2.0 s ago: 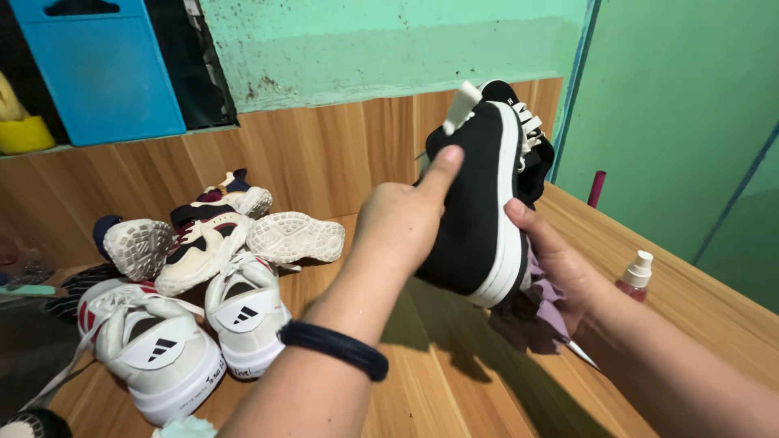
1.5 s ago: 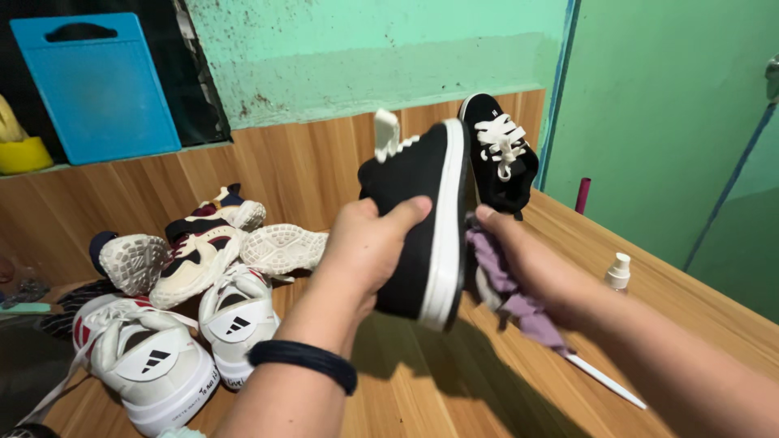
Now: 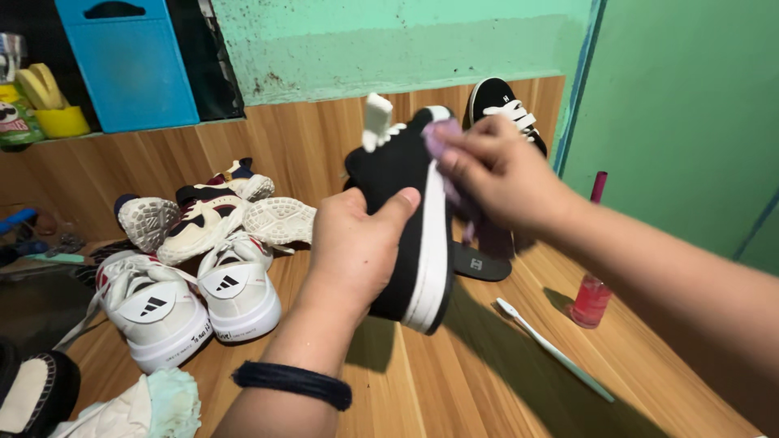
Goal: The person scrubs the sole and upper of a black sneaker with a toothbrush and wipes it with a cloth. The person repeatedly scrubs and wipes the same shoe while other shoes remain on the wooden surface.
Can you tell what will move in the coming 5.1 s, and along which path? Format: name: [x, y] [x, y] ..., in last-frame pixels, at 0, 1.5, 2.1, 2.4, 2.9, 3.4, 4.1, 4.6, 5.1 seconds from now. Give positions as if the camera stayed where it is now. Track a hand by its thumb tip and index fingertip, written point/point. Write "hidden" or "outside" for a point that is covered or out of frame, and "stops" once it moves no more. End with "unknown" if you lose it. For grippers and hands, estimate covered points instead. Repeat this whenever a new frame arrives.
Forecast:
black sneaker with white laces: [408, 213] [435, 209] [379, 175] [394, 190] [405, 215] [395, 212] [371, 181] [419, 220] [423, 184]
purple cloth: [453, 164] [494, 170] [424, 229] [460, 212] [461, 205] [512, 167] [426, 281] [492, 224] [506, 188]
left hand: [408, 191]/[386, 228] [441, 199]/[412, 240] [393, 167]/[377, 201] [378, 159]/[380, 182] [379, 191]/[420, 186] [359, 201]/[389, 208] [368, 152]/[382, 168] [439, 227]/[425, 228] [364, 136]/[405, 173]
right hand: [439, 163]/[426, 139] [481, 120]/[473, 140] [424, 239]/[423, 202] [456, 218]/[467, 191] [480, 154]/[453, 154] [525, 116]/[499, 131] [426, 212]/[417, 224] [512, 162]/[486, 179] [501, 126]/[465, 151]

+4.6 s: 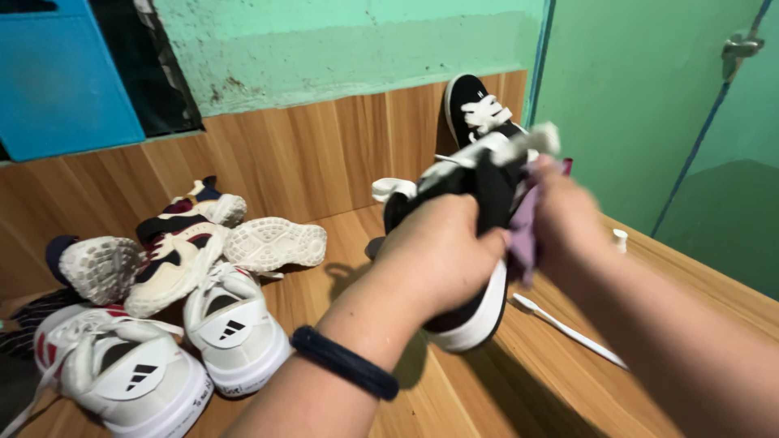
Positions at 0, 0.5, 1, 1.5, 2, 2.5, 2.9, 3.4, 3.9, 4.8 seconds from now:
black sneaker with white laces: [475, 231] [474, 191] [420, 192] [430, 228] [378, 212] [379, 190] [346, 202] [393, 162] [387, 221] [455, 197]
purple cloth: [526, 225] [557, 188] [524, 210] [519, 141] [505, 134] [418, 109] [349, 133] [439, 94] [326, 142] [449, 114]
left hand: [505, 238]/[479, 239] [429, 143]/[456, 181] [301, 141]/[405, 126] [345, 140]/[436, 141] [482, 227]/[485, 257] [505, 256]/[483, 276] [500, 229]/[479, 230] [515, 223]/[505, 222] [505, 221]/[499, 184] [510, 257]/[486, 240]
right hand: [545, 159]/[513, 179] [552, 123]/[504, 151] [563, 126]/[519, 158] [524, 115]/[510, 118] [500, 106]/[493, 135] [416, 116]/[398, 109] [368, 52]/[333, 57] [445, 101]/[437, 121] [348, 193]/[313, 161] [431, 130]/[418, 102]

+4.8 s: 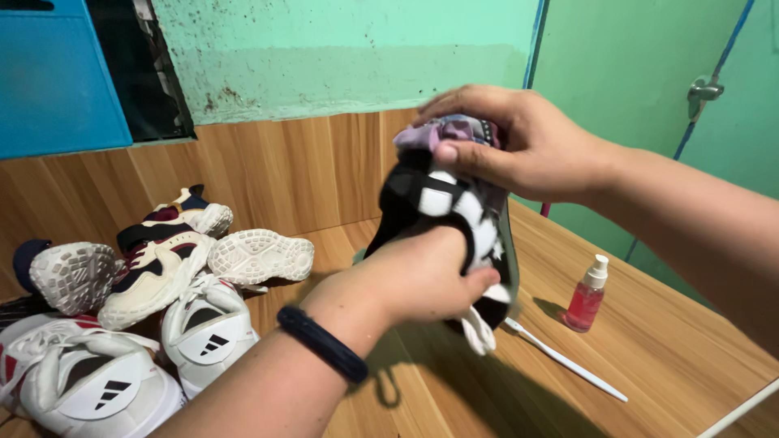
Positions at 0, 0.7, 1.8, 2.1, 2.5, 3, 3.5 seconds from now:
black sneaker with white laces: [448, 219] [447, 220] [469, 251] [456, 254] [442, 252] [423, 244] [425, 233]
purple cloth: [448, 140] [416, 129] [613, 200] [568, 149] [547, 173] [520, 218] [495, 280]
left hand: [501, 279]/[476, 262] [487, 291]/[457, 292] [421, 181]/[455, 195] [356, 199]/[441, 197] [326, 210]/[422, 188] [314, 237]/[388, 203] [313, 229]/[378, 188]
right hand: [432, 155]/[418, 127] [441, 79]/[399, 141] [573, 181]/[556, 187] [589, 112]/[540, 154] [527, 161]/[502, 211] [488, 220]/[471, 248] [509, 232]/[475, 257]

